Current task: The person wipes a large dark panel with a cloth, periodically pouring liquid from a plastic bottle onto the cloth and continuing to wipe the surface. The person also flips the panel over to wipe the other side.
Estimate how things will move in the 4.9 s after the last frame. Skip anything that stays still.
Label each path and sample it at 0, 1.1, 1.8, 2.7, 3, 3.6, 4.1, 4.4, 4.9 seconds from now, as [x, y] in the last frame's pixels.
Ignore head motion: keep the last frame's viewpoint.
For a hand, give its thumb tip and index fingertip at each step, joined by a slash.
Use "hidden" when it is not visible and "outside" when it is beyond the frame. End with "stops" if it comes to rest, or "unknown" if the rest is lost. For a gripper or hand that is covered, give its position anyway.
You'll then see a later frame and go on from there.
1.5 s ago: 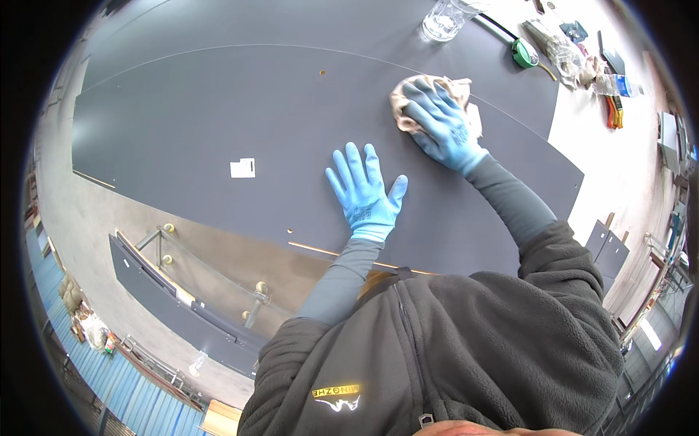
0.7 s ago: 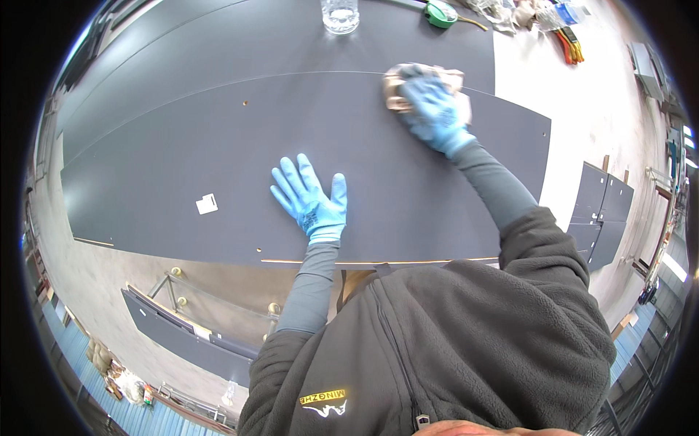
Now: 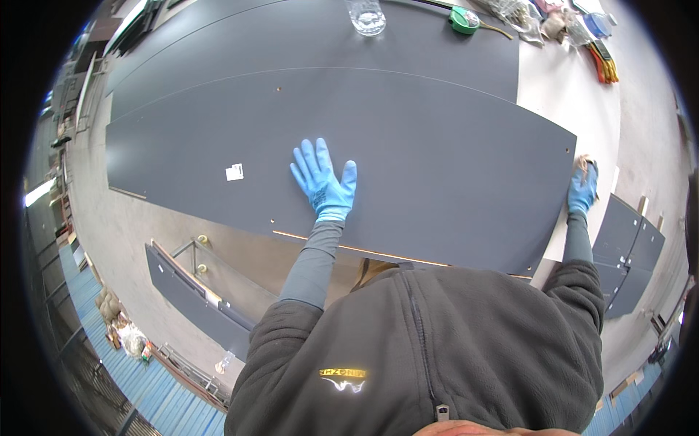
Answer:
beige cloth: [584, 168] [575, 186] stops
left hand: [352, 160]/[318, 140] [262, 110]/[235, 101] unknown
right hand: [582, 163]/[588, 158] [366, 85]/[376, 89] [331, 77]/[339, 81] [327, 82]/[335, 87] [320, 84]/[328, 91] [327, 81]/[334, 85] [324, 78]/[333, 82] [331, 80]/[342, 81] [294, 143]/[287, 122]

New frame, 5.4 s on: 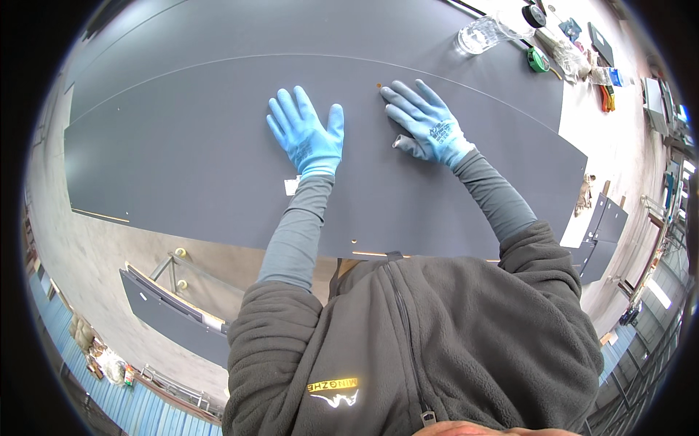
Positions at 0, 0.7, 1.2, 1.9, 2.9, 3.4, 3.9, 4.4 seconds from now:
beige cloth: [584, 194] [584, 194] [584, 194] [585, 185] [591, 184] [500, 116] [504, 113] [317, 65]
left hand: [338, 107]/[296, 89] [308, 122]/[273, 105] [245, 158]/[215, 147] [379, 140]/[356, 109] [412, 137]/[397, 104] [422, 143]/[403, 108] [441, 150]/[421, 114] [231, 154]/[199, 150]
right hand: [402, 121]/[407, 91] [340, 145]/[329, 115] [292, 76]/[297, 49] [579, 189]/[589, 186] [587, 183]/[591, 181] [473, 108]/[473, 99] [477, 116]/[480, 110] [300, 88]/[309, 82]

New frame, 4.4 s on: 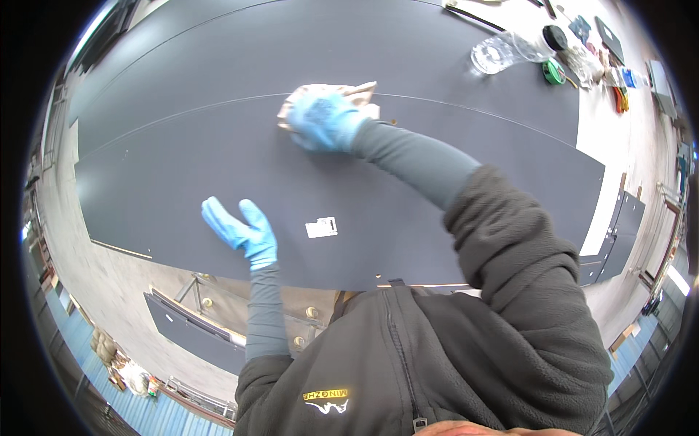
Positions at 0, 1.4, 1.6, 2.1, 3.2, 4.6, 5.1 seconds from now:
beige cloth: [325, 104] [268, 135] [239, 133] [270, 128] [200, 122] [316, 94] [601, 166]
left hand: [248, 199]/[215, 197] [246, 199]/[212, 198] [247, 199]/[214, 197] [248, 198]/[214, 197] [252, 197]/[216, 195] [245, 199]/[212, 195] [220, 197]/[194, 197]
right hand: [311, 126]/[320, 119] [296, 130]/[302, 118] [277, 120]/[289, 112] [317, 124]/[327, 115] [228, 108]/[237, 98] [285, 101]/[300, 100] [561, 128]/[562, 122]

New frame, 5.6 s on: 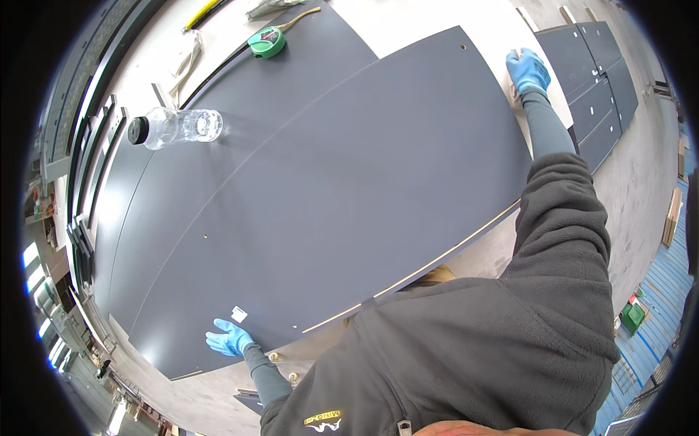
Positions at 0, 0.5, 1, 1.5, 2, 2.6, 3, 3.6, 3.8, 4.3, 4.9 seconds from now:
beige cloth: [518, 72] [523, 86] [524, 111] stops
large dark gray panel: [268, 251] [268, 251] [255, 264] [259, 254] [268, 259] [261, 254] [242, 262] [227, 252] [220, 265] [221, 334] [246, 369]
left hand: [215, 319]/[206, 334] [244, 337]/[241, 352] [255, 351]/[270, 344] [250, 342]/[258, 327] [253, 349]/[263, 333] [255, 348]/[266, 330] [246, 350]/[255, 328] [229, 334]/[235, 310] [220, 332]/[221, 305] [155, 393]/[154, 362] [165, 406]/[163, 392]
right hand: [509, 50]/[519, 53] [508, 65]/[517, 57] [404, 49]/[415, 33] [388, 42]/[419, 37] [399, 58]/[431, 56] [411, 41]/[438, 45] outside/[460, 7] outside/[549, 17] [614, 12]/[599, 15] [648, 84]/[622, 90] [650, 193]/[665, 179]

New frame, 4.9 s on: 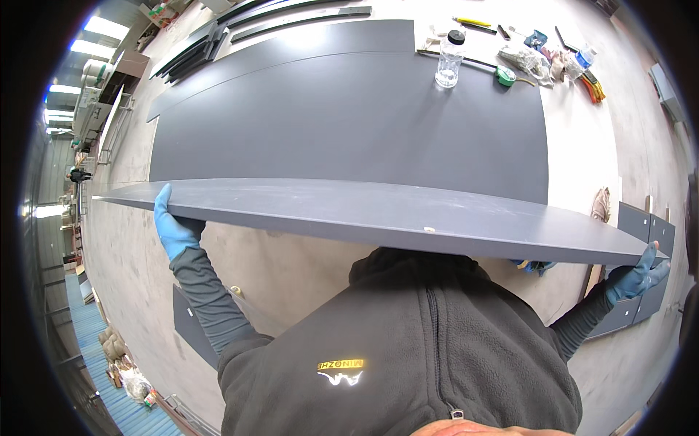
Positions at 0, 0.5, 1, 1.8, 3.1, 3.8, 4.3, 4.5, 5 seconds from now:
beige cloth: [601, 206] [601, 206] [601, 206] [601, 206] [601, 206] [608, 209] [602, 203] [610, 205] [591, 169]
large dark gray panel: [366, 208] [353, 243] [380, 221] [353, 211] [377, 185] [390, 173] stops
clear plastic bottle with black cap: [450, 60] [450, 60] [450, 60] [450, 60] [450, 60] [450, 60] [450, 60] [450, 60] [490, 95]
left hand: [167, 187]/[176, 180] [184, 241]/[188, 231] [197, 250]/[200, 242] [263, 264]/[279, 258] [253, 229]/[270, 227] [347, 205]/[339, 198] [430, 94]/[379, 79] [436, 64]/[388, 52] [494, 98]/[485, 81]
right hand: [653, 247]/[662, 255] [631, 290]/[627, 280] [612, 270]/[615, 263] [563, 263]/[547, 256] [547, 254]/[528, 271] [587, 210]/[603, 206] [591, 204]/[601, 199] [607, 204]/[606, 203] [593, 182]/[581, 168]

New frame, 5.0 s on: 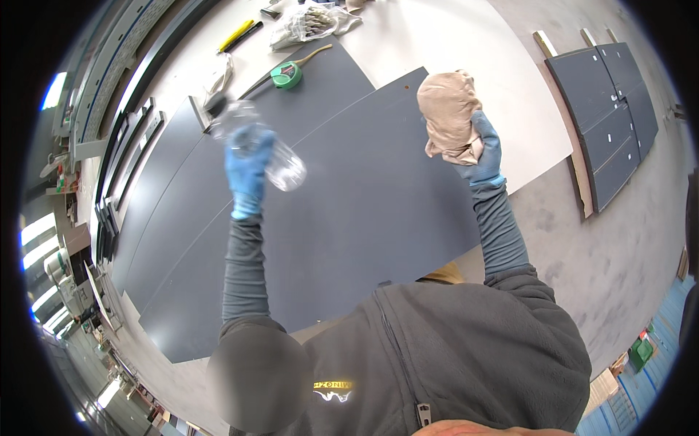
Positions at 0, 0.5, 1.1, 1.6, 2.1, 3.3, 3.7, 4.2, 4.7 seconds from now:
beige cloth: [450, 116] [421, 166] [442, 194] [417, 209] [381, 221] [377, 226] stops
clear plastic bottle with black cap: [260, 147] [392, 250] [384, 261] [395, 272] [386, 276] [356, 286] [356, 289] [368, 292] [369, 290]
left hand: [269, 141]/[253, 126] [404, 229]/[411, 234] [384, 229]/[412, 251] [404, 235]/[420, 254] [371, 233]/[403, 242] [347, 250]/[378, 256] [350, 251]/[376, 260] [367, 255]/[390, 263] [365, 256]/[390, 265]
right hand: [477, 113]/[453, 100] [438, 148]/[410, 141] [447, 172]/[418, 169] [442, 175]/[415, 173] [415, 173]/[387, 178] [402, 192]/[378, 196] stops

